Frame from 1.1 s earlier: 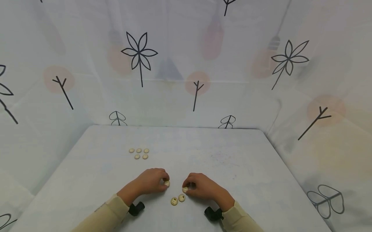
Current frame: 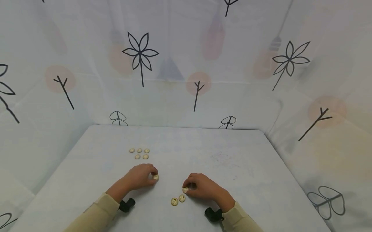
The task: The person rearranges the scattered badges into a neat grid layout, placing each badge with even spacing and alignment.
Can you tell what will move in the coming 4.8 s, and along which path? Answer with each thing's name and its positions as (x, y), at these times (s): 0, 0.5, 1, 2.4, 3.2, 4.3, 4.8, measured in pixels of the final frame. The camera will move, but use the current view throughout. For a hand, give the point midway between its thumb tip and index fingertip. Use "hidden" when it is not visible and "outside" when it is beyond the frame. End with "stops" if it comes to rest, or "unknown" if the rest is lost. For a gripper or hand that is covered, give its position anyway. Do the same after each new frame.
round cream badge: (156, 177) (150, 174) (145, 171) (134, 163) (131, 159) (130, 156) (130, 156)
left hand: (162, 180) (155, 176) (150, 173) (139, 165) (135, 161) (134, 157) (134, 158)

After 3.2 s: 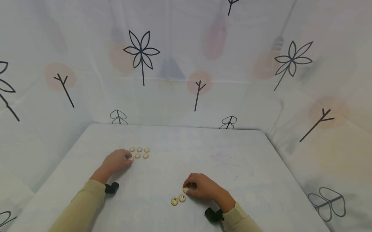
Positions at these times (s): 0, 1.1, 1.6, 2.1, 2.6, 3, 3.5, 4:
left hand: (136, 160) (134, 157) (134, 157) (135, 157) (138, 159) (142, 163) (147, 166) (153, 173)

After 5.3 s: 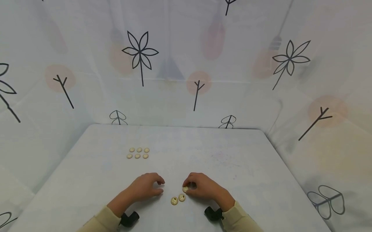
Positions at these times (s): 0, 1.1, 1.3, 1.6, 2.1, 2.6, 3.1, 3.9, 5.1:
round cream badge with dark mark: (174, 200) (174, 200) (174, 200) (174, 200) (175, 200) (175, 201) (174, 200) (170, 193) (156, 179)
left hand: (169, 190) (182, 200) (182, 201) (181, 203) (181, 205) (182, 205) (181, 203) (176, 196) (162, 182)

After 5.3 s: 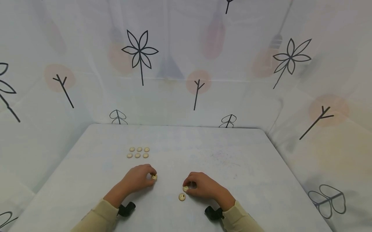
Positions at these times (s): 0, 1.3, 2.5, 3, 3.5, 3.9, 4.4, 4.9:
round cream badge with dark mark: (154, 177) (141, 167) (130, 165) (128, 163) stops
left hand: (160, 180) (147, 169) (136, 167) (133, 166) (132, 165) (132, 165) (133, 164) (137, 164)

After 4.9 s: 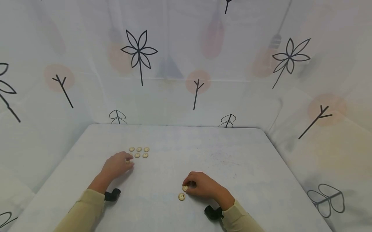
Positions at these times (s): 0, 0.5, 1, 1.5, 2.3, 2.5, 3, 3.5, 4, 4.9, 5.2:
left hand: (137, 163) (144, 165) (151, 170) (157, 174) (167, 184) (169, 185) (175, 192) (180, 195) (184, 197) (188, 199) (188, 200)

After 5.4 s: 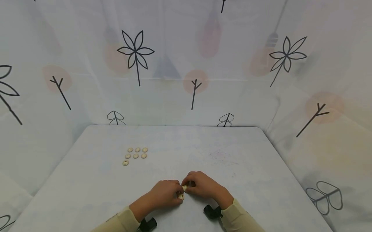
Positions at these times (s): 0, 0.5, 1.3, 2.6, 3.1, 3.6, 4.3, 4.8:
round cream badge with dark mark: (181, 197) (181, 196) (173, 200) (159, 185) (151, 178) (145, 173) (138, 169) (135, 167)
left hand: (187, 200) (187, 200) (179, 204) (165, 188) (157, 181) (151, 175) (144, 171) (140, 169)

